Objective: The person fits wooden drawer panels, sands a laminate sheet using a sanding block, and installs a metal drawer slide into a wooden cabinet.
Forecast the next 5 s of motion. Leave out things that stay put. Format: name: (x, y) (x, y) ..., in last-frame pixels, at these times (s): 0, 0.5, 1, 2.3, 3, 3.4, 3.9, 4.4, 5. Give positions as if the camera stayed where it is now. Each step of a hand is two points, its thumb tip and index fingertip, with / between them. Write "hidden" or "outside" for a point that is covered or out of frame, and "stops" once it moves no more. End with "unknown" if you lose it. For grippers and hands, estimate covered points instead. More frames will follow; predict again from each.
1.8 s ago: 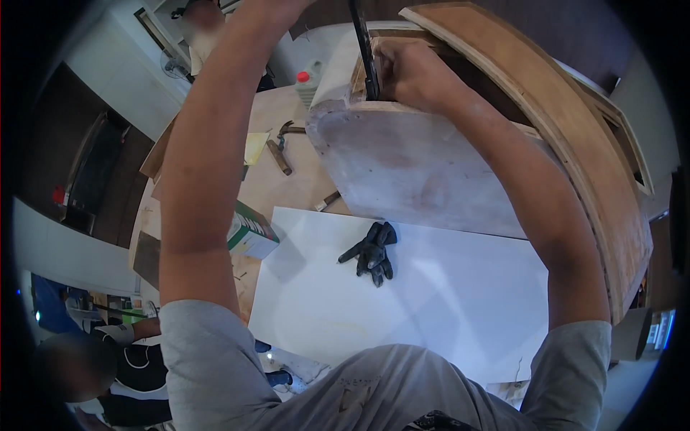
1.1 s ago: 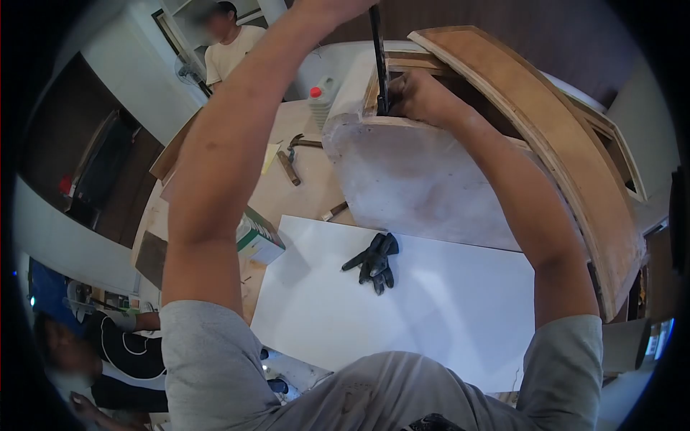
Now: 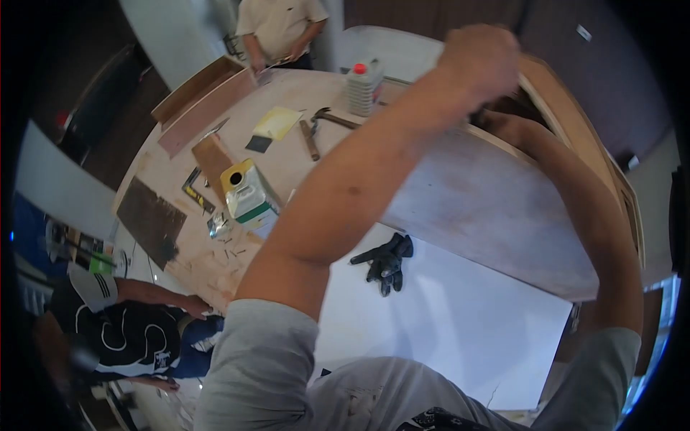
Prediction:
black metal drawer slide rail: (479, 112) (521, 29) (504, 59) (469, 99) (475, 172) (491, 193) (503, 193) (499, 196) (521, 211)
left hand: (503, 70)/(494, 68) (503, 75)/(500, 73) (495, 85)/(483, 75) (493, 122)/(492, 107) (502, 115)/(479, 82) (490, 169)/(480, 139) (524, 179)/(507, 118) (529, 178)/(502, 122) (534, 220)/(538, 173)
right hand: (479, 152)/(470, 128) (461, 140)/(461, 134) (512, 138)/(531, 167) (583, 232)/(606, 214) (542, 244)/(568, 219) (545, 254)/(559, 234) (545, 260)/(557, 244) (549, 261)/(565, 241) (549, 261)/(564, 247)

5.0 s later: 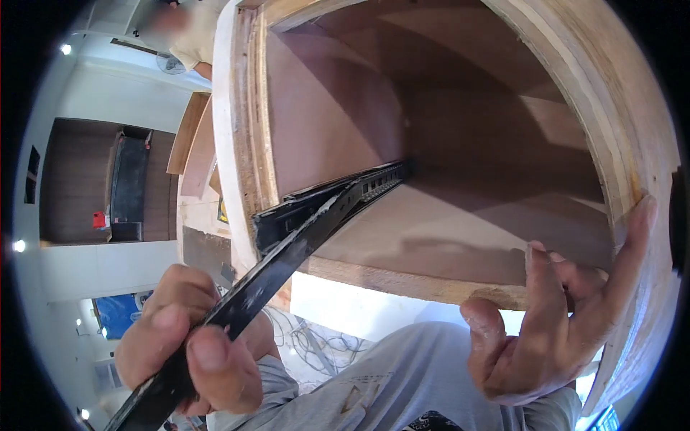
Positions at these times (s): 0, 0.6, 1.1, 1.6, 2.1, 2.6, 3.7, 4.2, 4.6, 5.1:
black metal drawer slide rail: (250, 295) (155, 318) (156, 325) (190, 314) (212, 290) (253, 312) (223, 261) (239, 260) (255, 251) (253, 239)
right hand: (480, 303)/(556, 236) (478, 313)/(551, 242) (477, 319)/(552, 243) (480, 312)/(554, 240) (483, 313)/(556, 239) (486, 308)/(556, 239) (479, 308)/(555, 236) (481, 311)/(554, 232) (474, 318)/(556, 230) (479, 305)/(548, 242)

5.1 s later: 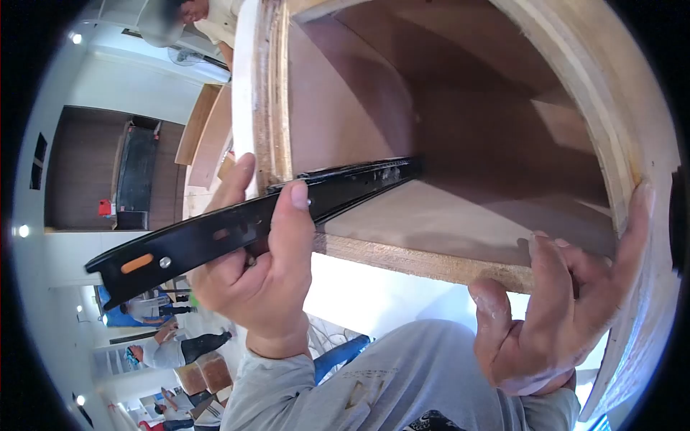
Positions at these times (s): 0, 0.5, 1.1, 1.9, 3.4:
black metal drawer slide rail: (264, 215) (256, 217) (288, 43) (302, 2) (317, 38)
left hand: (297, 185)/(253, 172) (275, 200)/(244, 167) (306, 66)/(285, 75) (316, 40)/(301, 43) outside/(285, 14)
right hand: (490, 286)/(556, 228) (499, 271)/(551, 231) (511, 94)/(553, 107) (383, 56)/(377, 59) (348, 68)/(355, 80)

